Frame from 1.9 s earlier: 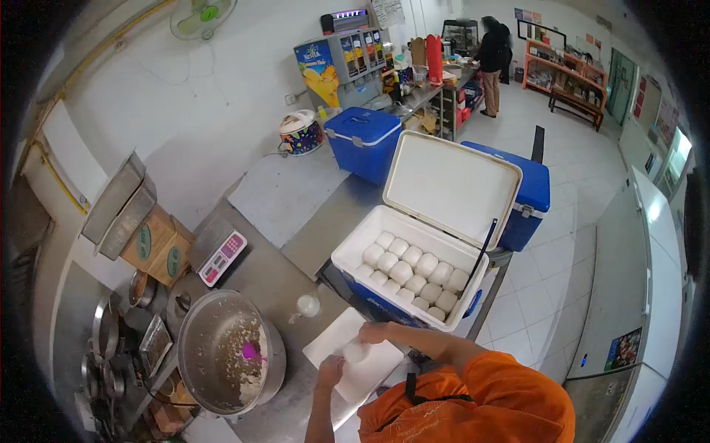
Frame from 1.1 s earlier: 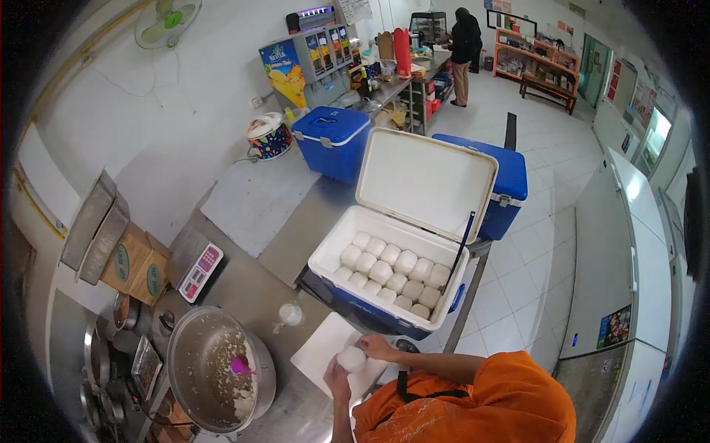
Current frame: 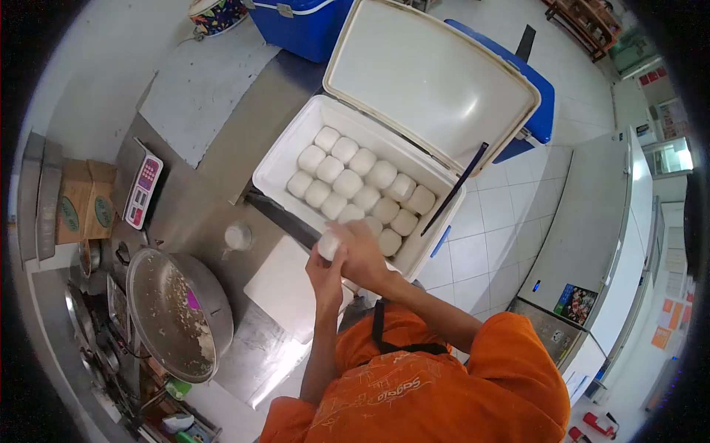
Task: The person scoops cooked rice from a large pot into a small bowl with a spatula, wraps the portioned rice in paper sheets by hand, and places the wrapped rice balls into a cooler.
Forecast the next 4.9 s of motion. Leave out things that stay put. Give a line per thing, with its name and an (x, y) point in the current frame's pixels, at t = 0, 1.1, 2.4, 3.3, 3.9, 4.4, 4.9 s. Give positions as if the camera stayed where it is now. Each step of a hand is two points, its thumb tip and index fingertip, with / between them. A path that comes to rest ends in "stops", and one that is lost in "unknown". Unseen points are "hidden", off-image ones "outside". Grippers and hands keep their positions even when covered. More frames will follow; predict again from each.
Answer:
small white bowl: (237, 236) (239, 232) (226, 385) (241, 398) (248, 404) (181, 395) (209, 409)
large metal rice pot: (177, 315) (177, 315) (177, 315) (177, 315) (177, 315) (178, 326) (202, 338)
left hand: (343, 246)/(336, 236) (254, 229)/(226, 225) (229, 415)/(212, 388) (234, 401)/(219, 385) (227, 407)/(213, 396) (177, 423)/(173, 406) (199, 426)/(196, 417)
right hand: (331, 253)/(333, 223) (359, 146)/(383, 123) (365, 382)/(373, 375) (341, 362)/(343, 351) (365, 386)/(367, 378) (219, 403)/(207, 392) (212, 377)/(213, 367)

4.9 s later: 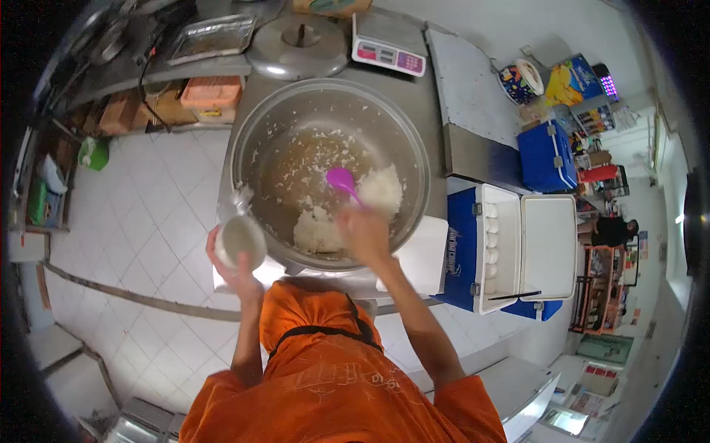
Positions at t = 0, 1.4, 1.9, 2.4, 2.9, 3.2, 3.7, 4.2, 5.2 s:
small white bowl: (241, 241) (326, 202) (265, 234) (261, 234) (252, 229) (268, 227) (330, 230) (338, 221) (326, 230)
purple rice spatula: (343, 182) (347, 176) (341, 185) (350, 232) (344, 243) (342, 238) (352, 201) (357, 212) (331, 228)
left hand: (241, 250)/(216, 229) (305, 193)/(326, 184) (239, 241)/(243, 220) (246, 240)/(241, 223) (240, 231)/(234, 215) (250, 218)/(258, 206) (313, 209)/(335, 205) (311, 211)/(321, 199) (305, 212)/(322, 205)
right hand: (338, 228)/(343, 221) (378, 202)/(370, 178) (360, 191)/(354, 182) (365, 229)/(355, 227) (364, 244)/(348, 241) (360, 245)/(344, 240) (391, 210)/(369, 196) (360, 258)/(377, 222) (342, 262)/(342, 258)

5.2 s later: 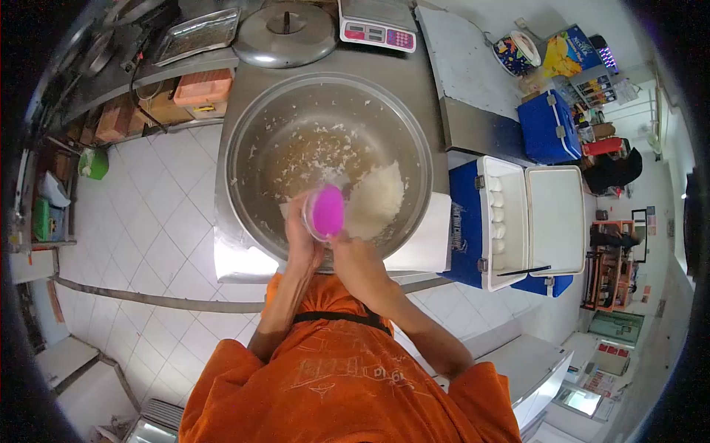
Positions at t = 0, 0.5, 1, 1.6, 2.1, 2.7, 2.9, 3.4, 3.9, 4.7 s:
small white bowl: (322, 214) (271, 227) (267, 225) (328, 187) (329, 185) (334, 200) (294, 182) (308, 192) (319, 196) (317, 193)
purple rice spatula: (327, 212) (338, 179) (338, 240) (329, 187) (349, 190) (335, 199) (362, 186) (353, 167) (369, 172) (374, 170)
left hand: (298, 197)/(316, 189) (254, 231)/(257, 212) (255, 229)/(253, 212) (314, 172)/(339, 172) (308, 173)/(331, 164) (319, 182)/(333, 175) (280, 180)/(293, 167) (292, 187)/(310, 170) (295, 195)/(295, 177) (292, 194)/(299, 179)
right hand: (340, 246)/(340, 242) (359, 182)/(357, 179) (360, 233)/(359, 233) (352, 226)/(353, 198) (355, 217)/(354, 198) (344, 224)/(337, 218) (374, 211)/(375, 196) (345, 216)/(384, 185) (346, 220)/(396, 185) (337, 213)/(395, 182)

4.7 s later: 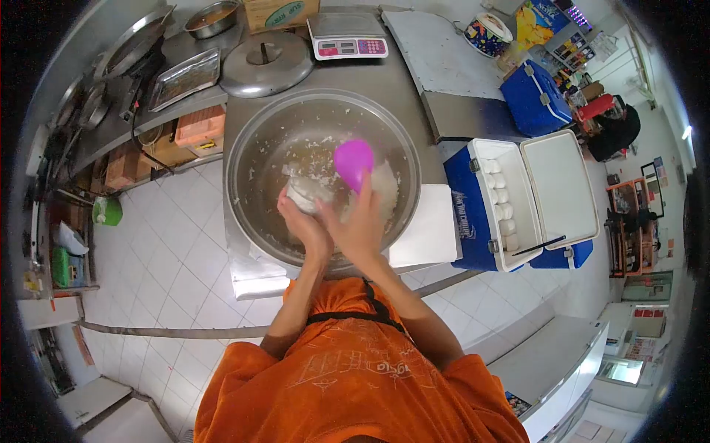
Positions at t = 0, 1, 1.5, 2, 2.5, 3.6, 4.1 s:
small white bowl: (307, 195) (308, 187) (292, 191) (288, 196) (380, 209) (419, 211) (435, 157)
purple rice spatula: (355, 165) (366, 140) (356, 161) (366, 235) hidden (383, 202) (383, 202)
molded rice portion: hidden hidden (298, 190) (297, 198) (401, 213) hidden hidden
left hand: (284, 198)/(290, 185) (289, 192)/(287, 181) (273, 196)/(286, 176) (289, 196)/(298, 182) (400, 208)/(407, 196) (412, 250)/(404, 215) (405, 236)/(402, 214)
right hand: (324, 207)/(372, 170) (312, 180)/(376, 146) (353, 185)/(384, 164) (364, 205)/(379, 215) (433, 205)/(420, 200) (429, 212)/(439, 198) (441, 185)/(441, 185)

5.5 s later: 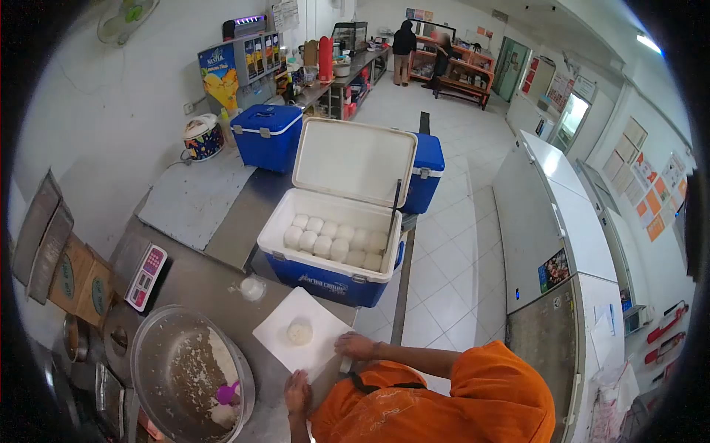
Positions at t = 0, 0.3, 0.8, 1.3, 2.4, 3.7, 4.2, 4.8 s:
left hand: (305, 380)/(304, 373) (304, 380)/(302, 374) (309, 380)/(305, 376) (306, 378)/(304, 374) (304, 378)/(302, 374) (291, 345)/(282, 338) (318, 348)/(301, 331) (307, 348)/(295, 335)
right hand: (346, 352)/(338, 348) (343, 351)/(339, 349) (336, 349)/(339, 347) (336, 347)/(338, 345) (333, 348)/(334, 342) (330, 308)/(334, 307) (300, 304)/(295, 293) (304, 335)/(294, 325)

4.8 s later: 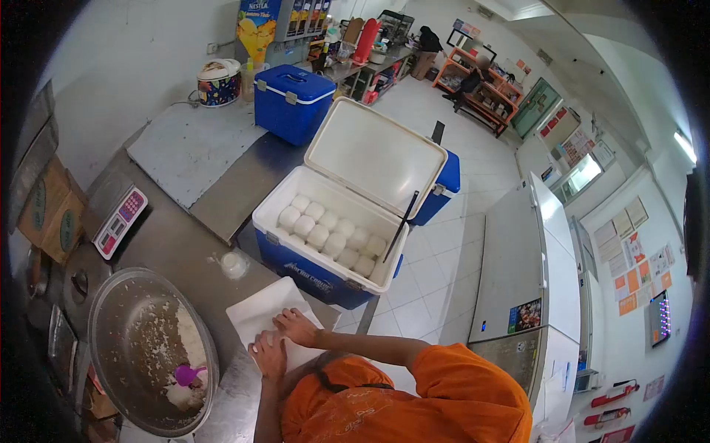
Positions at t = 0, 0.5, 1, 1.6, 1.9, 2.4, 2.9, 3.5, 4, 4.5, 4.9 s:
small white bowl: (234, 265) (234, 265) (234, 265) (234, 265) (234, 265) (234, 265) (234, 265) (233, 264) (232, 417) (161, 442) (162, 436)
purple rice spatula: (188, 374) (188, 374) (188, 374) (188, 374) (188, 374) (188, 374) (188, 374) (188, 374) (188, 374) (153, 380) (169, 395)
white wrapping paper sheet: (277, 329) (274, 326) (278, 328) (278, 331) (288, 348) (291, 340) (352, 245) (350, 256) hidden hidden hidden
left hand: (283, 345)/(274, 329) (270, 346)/(259, 331) (270, 346)/(267, 334) (271, 336)/(266, 326) (277, 349)/(274, 336) (282, 344)/(295, 340) (270, 319)/(259, 315) (247, 259)/(225, 254) (213, 438)/(203, 406) outside outside
right hand: (284, 332)/(275, 319) (291, 327)/(290, 319) (298, 336)/(292, 325) (288, 325)/(282, 320) (302, 346)/(296, 337) (288, 349)/(283, 326) (350, 242)/(356, 244) (357, 252)/(360, 254) (163, 362)/(164, 356) (166, 374)/(154, 365) (176, 391)/(169, 388)

